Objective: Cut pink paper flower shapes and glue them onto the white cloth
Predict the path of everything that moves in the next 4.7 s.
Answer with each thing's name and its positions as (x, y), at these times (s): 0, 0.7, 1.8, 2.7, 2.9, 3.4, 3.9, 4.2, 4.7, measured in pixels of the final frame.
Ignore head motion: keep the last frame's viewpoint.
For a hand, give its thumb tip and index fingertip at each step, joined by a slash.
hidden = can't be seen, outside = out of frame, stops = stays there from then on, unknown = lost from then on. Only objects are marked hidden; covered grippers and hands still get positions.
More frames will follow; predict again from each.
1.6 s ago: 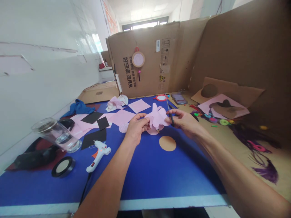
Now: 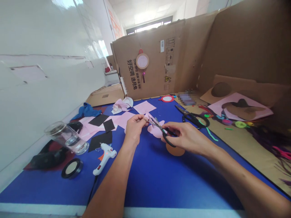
left hand: (150, 118)/(147, 118) (148, 117)/(145, 118) (150, 119)/(148, 120) (155, 123)/(152, 123) (155, 123)/(153, 123) (158, 121)/(153, 123) (158, 121)/(153, 123) (157, 122)/(153, 122) (155, 125)/(153, 124)

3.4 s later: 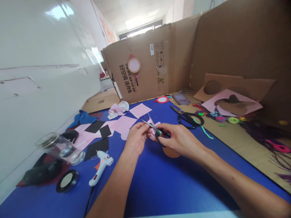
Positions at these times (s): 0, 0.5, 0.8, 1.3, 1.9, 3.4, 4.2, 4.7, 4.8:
small black-handled scissors: (158, 132) (158, 132) (158, 133) (158, 133) (158, 133) (160, 133) (161, 145) (162, 142) (162, 142)
left hand: (152, 124)/(148, 126) (152, 124)/(148, 126) (151, 126)/(148, 126) (150, 128)/(148, 128) (150, 127)/(148, 127) (145, 127)/(145, 126) (154, 137)/(149, 137) (153, 133)/(148, 135) (153, 133)/(148, 134)
right hand: (158, 136)/(154, 134) (157, 136)/(155, 135) (158, 136)/(157, 136) (160, 138)/(155, 135) (160, 137)/(156, 135) (160, 137)/(155, 135) (167, 150)/(158, 148) (169, 146)/(159, 142) (169, 145)/(159, 141)

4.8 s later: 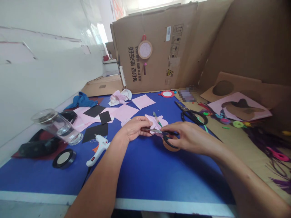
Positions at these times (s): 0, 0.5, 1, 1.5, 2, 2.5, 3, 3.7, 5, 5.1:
small black-handled scissors: (163, 134) (163, 133) (163, 133) (163, 133) (164, 134) (164, 134) (167, 131) (168, 127) stops
left hand: (156, 124)/(150, 125) (153, 123)/(150, 124) (153, 124)/(150, 124) (154, 124)/(150, 124) (154, 124)/(150, 124) (154, 123)/(150, 124) (151, 119)/(149, 120) (150, 116)/(148, 117) (153, 119)/(156, 119) (154, 120)/(156, 119)
right hand: (171, 138)/(160, 133) (170, 137)/(160, 133) (169, 137)/(160, 134) (169, 138)/(160, 133) (170, 138)/(160, 134) (172, 137)/(161, 131) (174, 135)/(165, 130) (175, 133)/(165, 128) (173, 131)/(164, 126) (173, 131)/(164, 126)

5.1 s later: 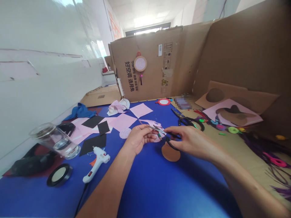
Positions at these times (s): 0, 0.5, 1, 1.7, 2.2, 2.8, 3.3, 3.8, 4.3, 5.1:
pink paper flower cutout: (155, 130) (155, 127) (154, 125) (153, 124) (152, 123) stops
right hand: (171, 140)/(162, 135) (167, 140)/(161, 136) (164, 139)/(160, 136) (165, 140)/(159, 137) (165, 139)/(159, 136) (165, 140)/(157, 137) (163, 140)/(156, 136) (163, 140)/(156, 136) (161, 140)/(158, 139) (161, 140)/(157, 139)

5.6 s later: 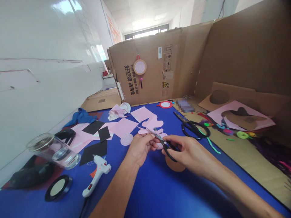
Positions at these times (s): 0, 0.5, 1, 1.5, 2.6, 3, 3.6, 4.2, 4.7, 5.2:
left hand: (156, 136)/(157, 139) (157, 136)/(157, 139) (155, 133)/(156, 137) stops

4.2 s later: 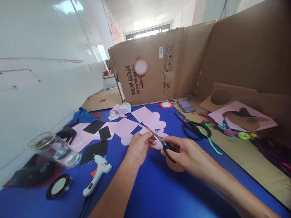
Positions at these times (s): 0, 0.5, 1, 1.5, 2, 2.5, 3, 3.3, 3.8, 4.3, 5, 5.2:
right hand: (163, 150)/(160, 149) (163, 149)/(160, 148) (163, 149)/(161, 150) (163, 149)/(160, 149) (163, 148)/(158, 145) (163, 148)/(162, 149) (163, 148)/(161, 149) (163, 148)/(158, 144) (163, 149)/(161, 149) (164, 149)/(168, 155) (164, 148)/(164, 150) (164, 148)/(165, 151)

